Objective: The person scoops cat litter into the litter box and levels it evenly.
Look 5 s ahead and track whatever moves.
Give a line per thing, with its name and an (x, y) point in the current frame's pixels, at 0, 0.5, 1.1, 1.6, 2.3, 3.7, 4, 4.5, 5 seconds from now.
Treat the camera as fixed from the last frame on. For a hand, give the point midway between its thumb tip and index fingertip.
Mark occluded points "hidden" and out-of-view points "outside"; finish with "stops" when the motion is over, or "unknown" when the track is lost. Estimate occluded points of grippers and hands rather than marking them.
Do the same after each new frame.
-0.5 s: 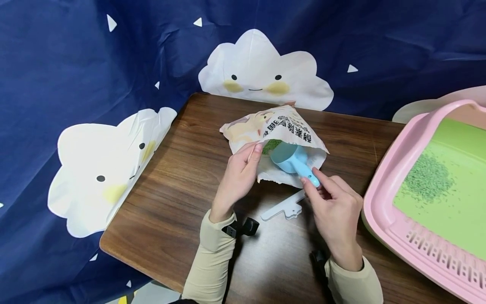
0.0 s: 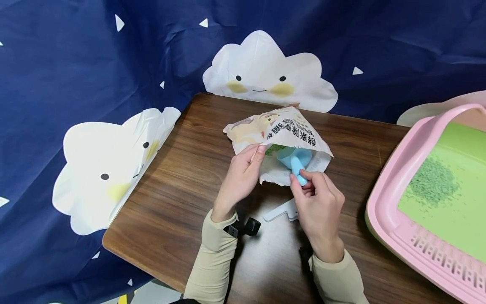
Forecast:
left hand: (273, 148) (271, 148) (270, 150) (270, 148) (268, 151) (266, 152) (265, 154) (266, 147) (266, 144)
right hand: (302, 174) (313, 169) (312, 170) (313, 165) (311, 165) (306, 177) (302, 178) (307, 172) (313, 171)

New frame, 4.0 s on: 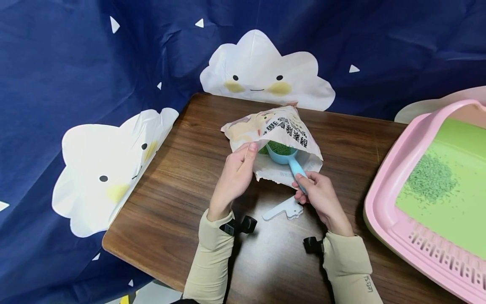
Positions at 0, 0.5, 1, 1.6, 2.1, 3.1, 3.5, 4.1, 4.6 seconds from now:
light blue plastic scoop: (289, 158) (287, 158) (288, 158) (290, 158) (293, 158) (313, 165) (322, 166) (348, 160) (373, 150)
left hand: (263, 154) (263, 147) (263, 143) (262, 146) (264, 145) (262, 153) (262, 151) (264, 145) (264, 146)
right hand: (300, 177) (305, 171) (311, 170) (319, 171) (332, 170) (374, 176) (392, 180) (421, 182) (444, 183)

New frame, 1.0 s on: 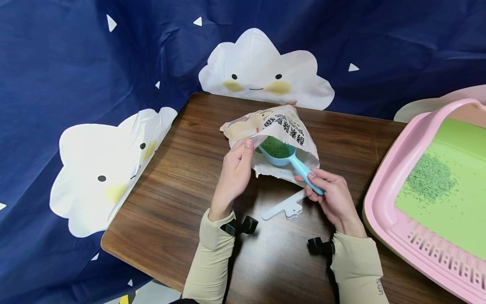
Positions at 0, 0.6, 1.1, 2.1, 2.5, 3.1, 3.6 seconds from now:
light blue plastic scoop: (287, 157) (289, 158) (292, 158) (312, 165) (321, 166) (347, 160) (372, 150)
left hand: (262, 142) (261, 146) (263, 144) (260, 153) (261, 151) (263, 145) (263, 146)
right hand: (310, 169) (318, 170) (331, 170) (373, 176) (391, 180) (420, 182) (443, 183)

